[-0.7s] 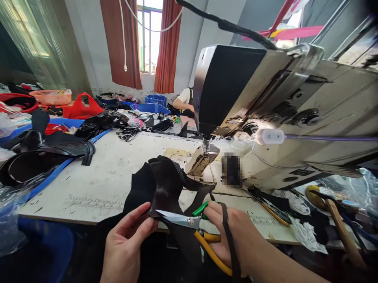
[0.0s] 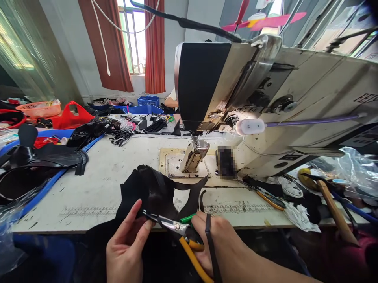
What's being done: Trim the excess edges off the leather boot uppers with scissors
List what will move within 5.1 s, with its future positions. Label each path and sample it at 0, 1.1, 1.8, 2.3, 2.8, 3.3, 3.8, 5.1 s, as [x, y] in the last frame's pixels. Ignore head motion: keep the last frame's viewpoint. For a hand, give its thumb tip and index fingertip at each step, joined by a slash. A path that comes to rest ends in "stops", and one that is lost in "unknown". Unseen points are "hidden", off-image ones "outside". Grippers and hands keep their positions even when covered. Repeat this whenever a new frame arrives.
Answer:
dark leather boot upper: [155, 197] [145, 224] [158, 217] [159, 212] [160, 213] [159, 212] [161, 210] [150, 207]
scissors with green and yellow handles: [180, 229] [148, 168] [203, 233] [196, 264] [191, 259] [187, 251] [185, 244] [172, 239]
left hand: [150, 218]/[136, 200] [116, 220]/[118, 206] [160, 225]/[168, 216] [162, 226]/[166, 222] [163, 224]/[165, 221] [163, 226]/[167, 215] [164, 226]/[167, 203] [151, 219]/[151, 211]
right hand: [200, 244]/[198, 238] [160, 176]/[162, 168] [186, 241]/[192, 243] [202, 250]/outside [198, 250]/outside [195, 245]/outside [190, 236]/[199, 277] [170, 253]/[191, 263]

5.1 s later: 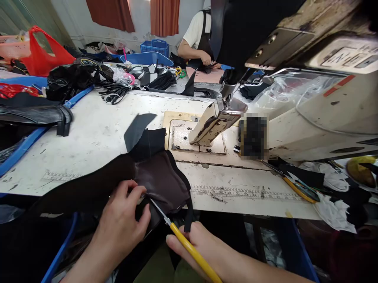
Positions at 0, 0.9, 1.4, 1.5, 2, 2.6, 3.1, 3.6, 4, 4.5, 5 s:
dark leather boot upper: [144, 185] [117, 187] [113, 189] [112, 189] [114, 188] [111, 188] [115, 188] stops
scissors with green and yellow handles: [168, 222] [150, 211] [146, 236] [144, 236] [148, 233] [143, 231] [147, 229] [145, 228] [140, 225] [137, 219] [136, 214]
left hand: [144, 198]/[145, 190] [113, 211]/[113, 212] [112, 212]/[115, 213] [111, 211]/[115, 213] [112, 211]/[116, 210] [112, 214]/[115, 213] [116, 217]/[121, 217] [114, 219]/[120, 220] [113, 221]/[119, 223] [111, 224]/[119, 227] [108, 229]/[112, 232]
right hand: [165, 239]/[189, 251] [151, 209]/[148, 252] [151, 227]/outside [150, 228]/outside [155, 219]/[156, 281] [150, 221]/[152, 271] [155, 217]/[158, 273] [151, 219]/[158, 266] [147, 216]/[153, 261] [144, 211]/[145, 252] [139, 207]/[148, 243]

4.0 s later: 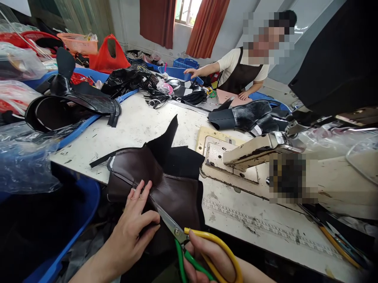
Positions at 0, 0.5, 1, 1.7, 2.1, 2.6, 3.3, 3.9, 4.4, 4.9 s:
dark leather boot upper: [157, 190] [157, 188] [156, 189] [155, 187] [153, 183] [161, 190] [161, 191] [160, 189] [158, 184] [159, 177]
scissors with green and yellow handles: [180, 234] [177, 226] [178, 221] [173, 219] [167, 215] [169, 224] [164, 218] [161, 212] [156, 202] [152, 190]
left hand: [151, 221]/[154, 225] [150, 224]/[155, 229] [147, 228]/[149, 232] [143, 232]/[143, 235] [126, 194]/[121, 194] [140, 205]/[139, 211] [142, 208]/[139, 220] [140, 215]/[137, 222] [138, 218]/[132, 227] [109, 204]/[111, 207]
right hand: [188, 226]/[193, 278] [181, 219]/[190, 266] [178, 215]/[190, 256] [174, 213]/[183, 256] [169, 210]/[176, 250] [171, 217]/[178, 265] [166, 212]/[168, 263] [160, 207]/[162, 250] [157, 195]/[154, 230] [152, 184]/[150, 218]

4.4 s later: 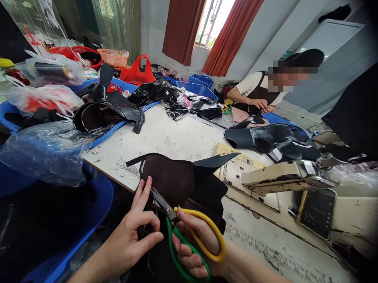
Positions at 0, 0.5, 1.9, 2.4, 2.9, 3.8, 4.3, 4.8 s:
dark leather boot upper: [180, 197] [181, 189] hidden [209, 229] [205, 228] [197, 226] stops
scissors with green and yellow handles: [171, 214] [168, 201] [312, 268] [319, 266] stops
small thread snips: hidden hidden hidden hidden [220, 252] [205, 235] stops
left hand: [161, 229]/[154, 237] [138, 210]/[137, 213] unknown
right hand: [176, 207]/[176, 244] [172, 195]/[174, 231] outside unknown

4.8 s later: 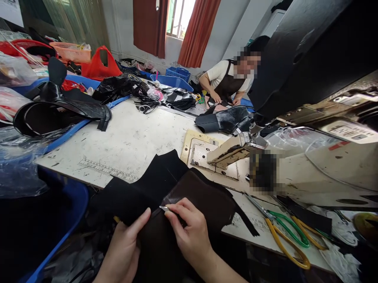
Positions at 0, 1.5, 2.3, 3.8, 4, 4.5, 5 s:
small thread snips: [165, 208] [158, 212] [160, 208] [159, 210] stops
left hand: [153, 206]/[150, 198] [150, 208]/[149, 200] [146, 206]/[146, 198] [145, 203]/[146, 206] [145, 205]/[143, 212] [143, 204]/[146, 202] [144, 205]/[141, 210]
right hand: [170, 211]/[164, 209] [163, 217]/[158, 208] [165, 211]/[161, 202] [164, 215]/[159, 202] stops

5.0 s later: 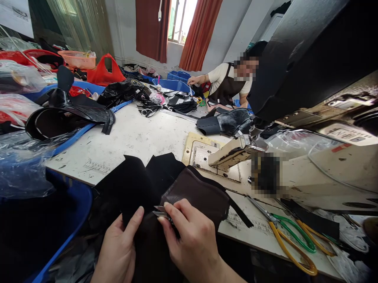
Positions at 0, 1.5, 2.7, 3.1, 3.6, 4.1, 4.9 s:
dark leather boot upper: [161, 204] [156, 205] [155, 206] [155, 206] [155, 205] [154, 198] [160, 196]
small thread snips: [161, 211] [154, 211] [156, 203] [156, 202] [157, 201] [159, 195] [164, 194]
left hand: [147, 206]/[144, 211] [145, 211]/[141, 209] [138, 213]/[135, 217] [137, 212]/[137, 215] [138, 211]/[137, 214] [148, 206]/[149, 201] [152, 199]/[150, 198]
right hand: [167, 216]/[163, 203] [154, 212]/[156, 217] [158, 207]/[157, 202] [158, 206]/[158, 201] [159, 205]/[158, 201] [160, 196]/[161, 198] [168, 197]/[165, 189]

